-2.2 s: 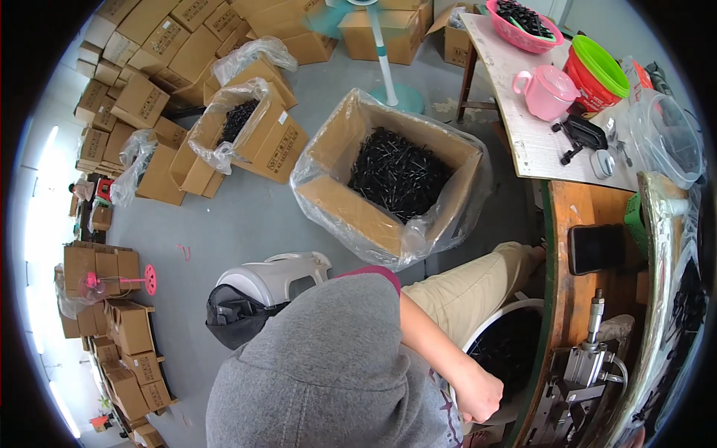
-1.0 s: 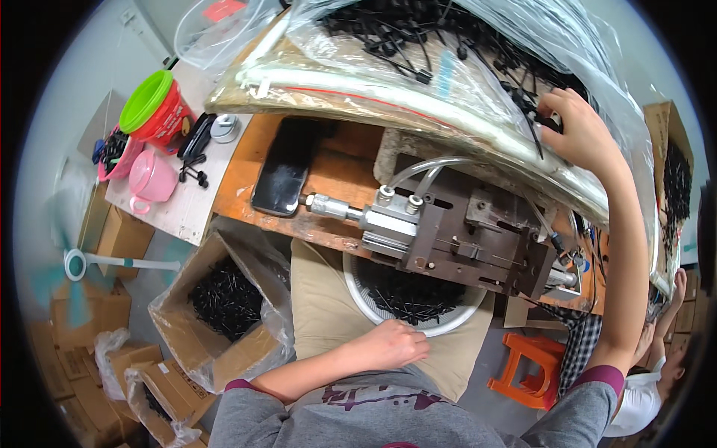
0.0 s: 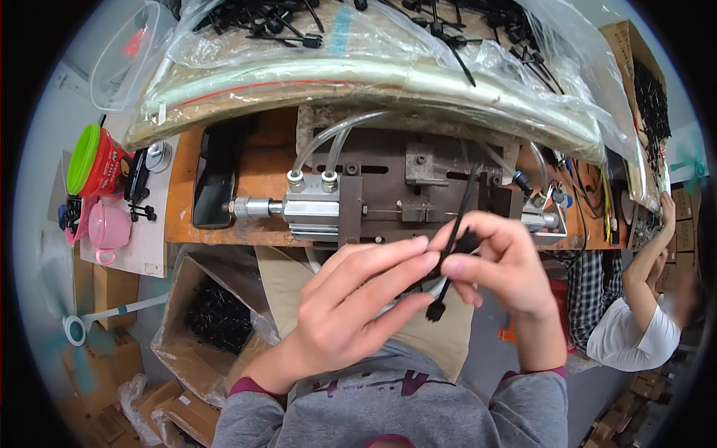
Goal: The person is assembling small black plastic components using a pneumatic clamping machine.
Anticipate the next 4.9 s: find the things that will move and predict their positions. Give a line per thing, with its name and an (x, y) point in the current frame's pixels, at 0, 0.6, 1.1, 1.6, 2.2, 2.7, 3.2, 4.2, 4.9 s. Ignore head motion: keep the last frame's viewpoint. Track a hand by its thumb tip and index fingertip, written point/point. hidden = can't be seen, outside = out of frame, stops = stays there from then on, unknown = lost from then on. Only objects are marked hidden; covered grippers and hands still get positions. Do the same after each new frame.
bunch of black plastic stems: (457, 252) (508, 273) (513, 278) (491, 274) (510, 250) (494, 262) hidden hidden hidden
black plastic stem with cap: hidden hidden hidden hidden hidden hidden hidden (451, 233) (419, 208)
left hand: (419, 298)/(427, 259) (413, 281)/(420, 261) (411, 271)/(417, 253) (423, 304)/(421, 285) (411, 276)/(419, 256) (427, 285)/(429, 259) (419, 294)/(428, 273) (428, 133)/(447, 100) (448, 43)/(440, 37)
right hand: (444, 264)/(435, 247) (501, 269)/(508, 248) (512, 275)/(531, 252) (476, 271)/(500, 232) (510, 259)/(520, 243) (481, 267)/(491, 250) (491, 259)/(501, 243) (441, 276)/(452, 259) (420, 267)/(423, 256)

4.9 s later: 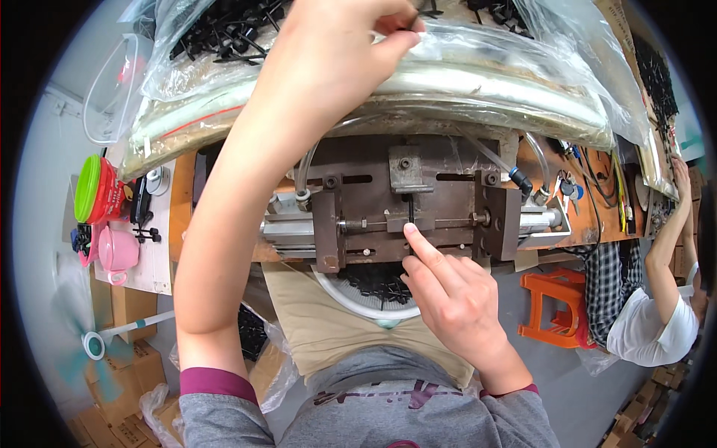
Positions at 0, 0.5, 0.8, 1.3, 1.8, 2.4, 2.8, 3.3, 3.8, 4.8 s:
black plastic stem with cap: (412, 20) (369, 107) (417, 205) (419, 249) (421, 222) (413, 216) (408, 236) hidden hidden hidden
bunch of black plastic stems: hidden hidden hidden (418, 29) (539, 13) (554, 218) (510, 265) (534, 272) (491, 294) (489, 298)
black plastic stem with cap: hidden hidden hidden hidden hidden hidden (445, 300) (413, 221) (414, 222) hidden
left hand: (414, 33)/(405, 28) (338, 171)/(339, 140) (417, 295)/(416, 251) (411, 306)/(414, 286) (419, 281)/(418, 265) (410, 280)/(410, 261) (427, 336)/(432, 301) (407, 287)/(414, 267) (418, 296)/(422, 265) (403, 280)/(411, 262)
right hand: (416, 277)/(417, 266) outside (425, 16)/outside (431, 35)/(399, 10) outside (550, 200)/(528, 197) (494, 271)/(479, 262) (501, 265)/(509, 241) (473, 292)/(477, 265) (471, 285)/(481, 272)

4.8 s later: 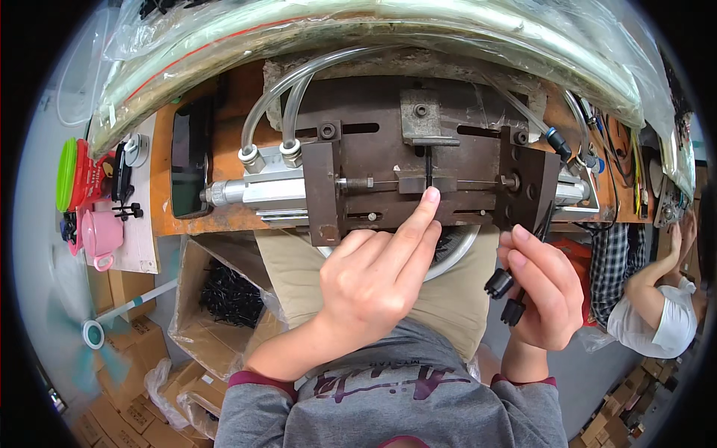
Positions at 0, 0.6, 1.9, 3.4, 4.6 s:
bunch of black plastic stems: (518, 280) (496, 276) (526, 230) hidden hidden
black plastic stem with cap: hidden (427, 276) (449, 274) (387, 300) (376, 245)
black plastic stem with cap: hidden hidden hidden (427, 249) (405, 260)
left hand: (415, 250)/(426, 230) (435, 315)/(424, 242) (413, 253)/(420, 234) (422, 317)/(427, 286) (370, 264)/(355, 264)
right hand: (495, 262)/(513, 249) (473, 277)/(481, 262) (486, 268)/(512, 249) (416, 327)/(428, 297) (400, 281)/(391, 229)

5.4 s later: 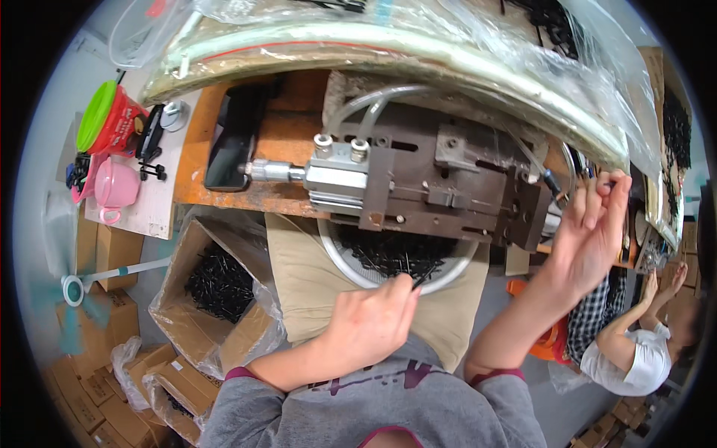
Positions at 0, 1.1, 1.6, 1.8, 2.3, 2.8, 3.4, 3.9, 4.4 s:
black plastic stem with cap: (607, 185) (513, 249) (499, 253) (466, 260) (447, 267) (443, 276) stops
black plastic stem with cap: (154, 171) (154, 171) (147, 161) (185, 206) (400, 291) (398, 306) (401, 305) (399, 308) (363, 315)
left hand: (410, 289)/(399, 291) (147, 162)/(131, 158) (152, 166)/(159, 169) (198, 196)/(223, 206) (413, 295)/(396, 326) (422, 301)/(407, 333) (428, 296)/(408, 333) (424, 302)/(414, 337) (417, 322)/(428, 292)
right hand: (608, 185)/(593, 173) (526, 247)/(521, 230) (506, 253)/(504, 237) (471, 260)/(468, 244) (461, 250)/(443, 252) (464, 250)/(449, 249) (453, 260)/(442, 256) (455, 265)/(440, 264) (473, 250)/(460, 243)

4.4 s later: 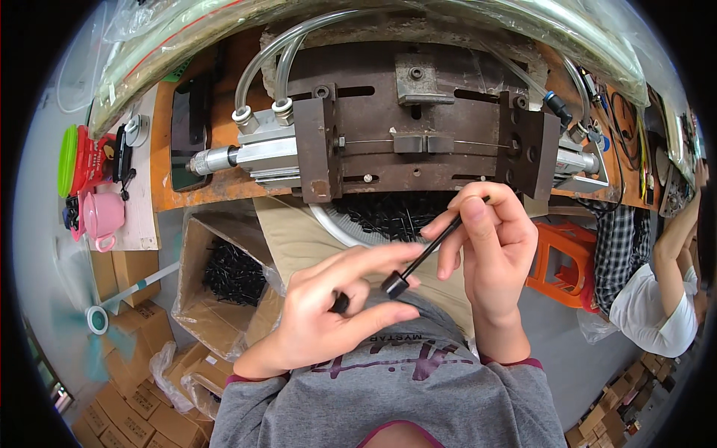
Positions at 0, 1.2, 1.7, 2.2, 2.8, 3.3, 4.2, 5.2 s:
black plastic stem with cap: (431, 249) (426, 137) hidden hidden hidden hidden hidden hidden
black plastic stem with cap: (339, 302) (434, 259) (432, 280) (430, 279) (460, 244) (462, 247) (459, 245) (427, 136)
left hand: (407, 303)/(414, 265) (442, 226)/(428, 195) (421, 225)/(394, 263) (411, 221)/(388, 264) (416, 314)/(439, 277) (415, 319)/(432, 296) (411, 317)/(426, 292) (417, 215)/(424, 190)
right hand: (466, 206)/(448, 198) (506, 242)/(519, 229) (434, 293)/(450, 278) (428, 287)/(440, 280) (491, 209)/(472, 202) (482, 218)/(465, 222) (476, 219)/(465, 219) (470, 235)/(469, 218)

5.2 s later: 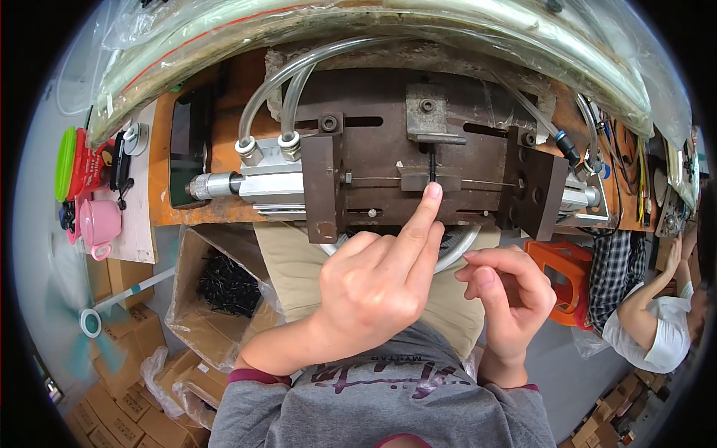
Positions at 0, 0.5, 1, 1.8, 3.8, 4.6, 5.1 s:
bunch of black plastic stems: hidden hidden outside outside (543, 275) (495, 242) (523, 262)
black plastic stem with cap: hidden hidden hidden hidden (431, 172) (431, 202) hidden
black plastic stem with cap: hidden hidden hidden hidden hidden (467, 262) (432, 174)
left hand: (419, 248)/(427, 226) (422, 247)/(426, 228) (412, 331)/(421, 277) (420, 347)/(436, 310) (419, 249)/(428, 227) (446, 315)/(462, 285) (418, 249)/(427, 226)
right hand: (470, 272)/(470, 255) (623, 104)/(611, 59) (553, 0)/outside (580, 11)/outside (497, 272)/(540, 266) (478, 273)/(485, 256) (528, 273)/(539, 256)

